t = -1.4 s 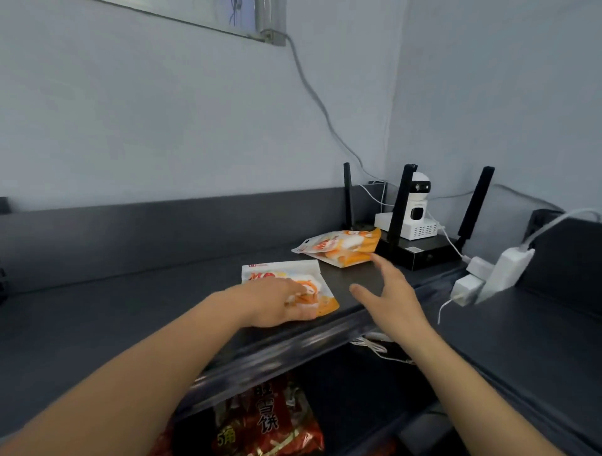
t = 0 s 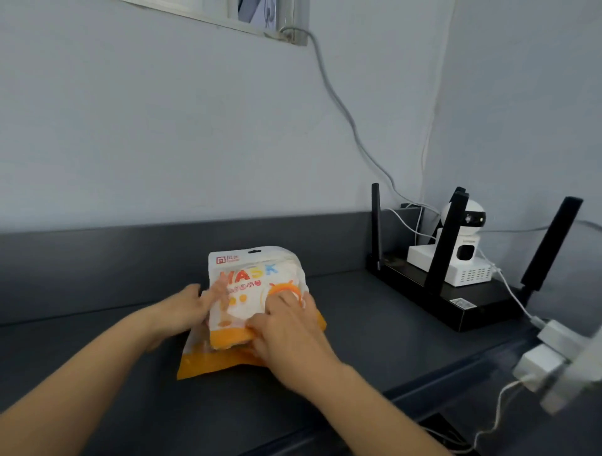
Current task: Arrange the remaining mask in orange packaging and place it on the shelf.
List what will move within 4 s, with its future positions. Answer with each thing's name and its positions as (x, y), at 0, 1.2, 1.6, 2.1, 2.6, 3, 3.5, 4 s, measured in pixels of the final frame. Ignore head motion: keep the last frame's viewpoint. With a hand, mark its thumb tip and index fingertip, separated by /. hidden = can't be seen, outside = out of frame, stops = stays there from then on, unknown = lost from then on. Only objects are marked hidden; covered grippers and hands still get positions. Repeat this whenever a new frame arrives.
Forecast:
orange and white MASK pouch: (259, 296) (256, 262) (256, 282) (271, 268) (206, 228) outside hidden hidden
bunch of orange and white MASK pouches: (226, 350) (247, 334) hidden hidden hidden hidden hidden hidden
left hand: (237, 274)/(212, 291) (235, 263)/(206, 226) (251, 293)/(224, 245) (257, 292)/(244, 232) (191, 259)/(140, 194) unknown
right hand: (251, 332)/(249, 323) (263, 305)/(294, 248) (264, 315)/(313, 248) (276, 297)/(331, 243) (232, 258)/(269, 202) outside unknown

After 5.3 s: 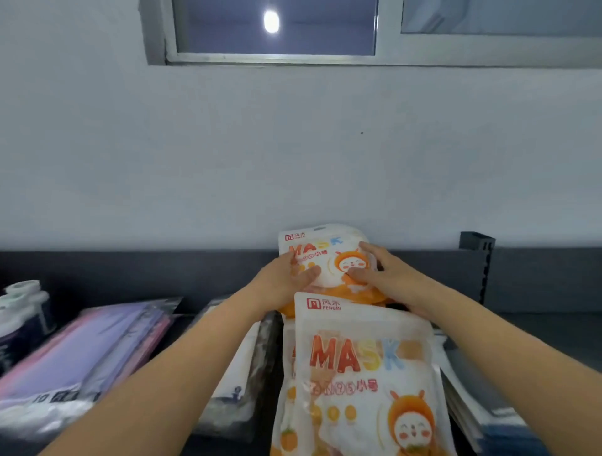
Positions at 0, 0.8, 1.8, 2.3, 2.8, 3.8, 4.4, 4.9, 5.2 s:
orange and white MASK pouch: (327, 265) (328, 271) (344, 241) (400, 343) (377, 405) (361, 384) (367, 398) (374, 406) (374, 406)
left hand: (321, 263)/(296, 245) (312, 265)/(310, 279) (323, 224)/(300, 193) (293, 301)/(289, 284) outside/(352, 369) outside/(317, 346) outside/(312, 411) outside/(301, 430) outside/(495, 434)
right hand: (343, 267)/(355, 238) (341, 269)/(364, 263) (352, 230)/(381, 202) (430, 344)/(439, 309) (408, 423)/(436, 336) outside/(436, 339) outside/(420, 414) outside/(463, 399) outside

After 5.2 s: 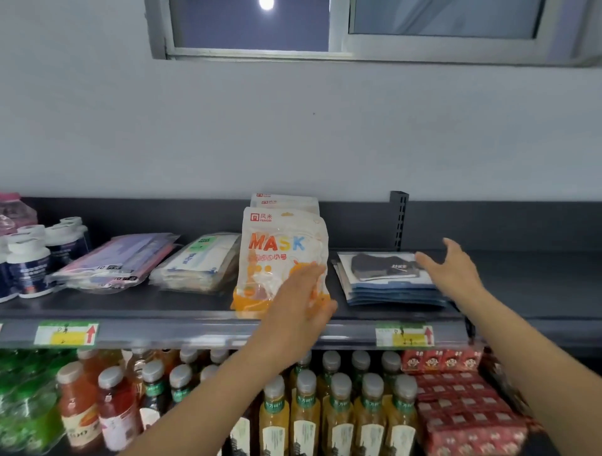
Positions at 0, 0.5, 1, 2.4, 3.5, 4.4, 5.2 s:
stack of blue and white packs of black masks: (388, 277) (395, 276) (388, 275) (393, 274) (374, 273) stops
left hand: (336, 298)/(327, 260) (381, 264)/(342, 264) (362, 270)/(344, 270) (400, 272)/(371, 248) (226, 265)/(219, 244) (235, 176)/(230, 189) (255, 186)/(268, 204)
right hand: (414, 253)/(443, 238) (431, 259)/(439, 265) (431, 276)/(424, 273) (418, 293)/(437, 250) (301, 244)/(331, 223) (326, 165)/(333, 185) (319, 168)/(324, 197)

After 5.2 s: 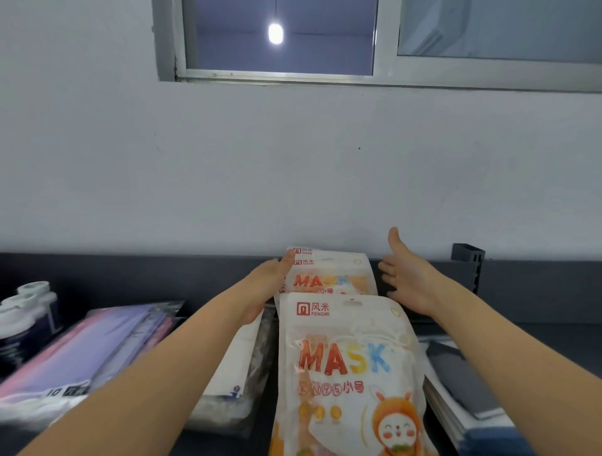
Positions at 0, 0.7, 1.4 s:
left hand: (295, 249)/(309, 272) (166, 409)/(173, 346) (88, 408)/(104, 356)
right hand: (386, 225)/(380, 258) (190, 374)/(223, 303) (110, 412)/(154, 336)

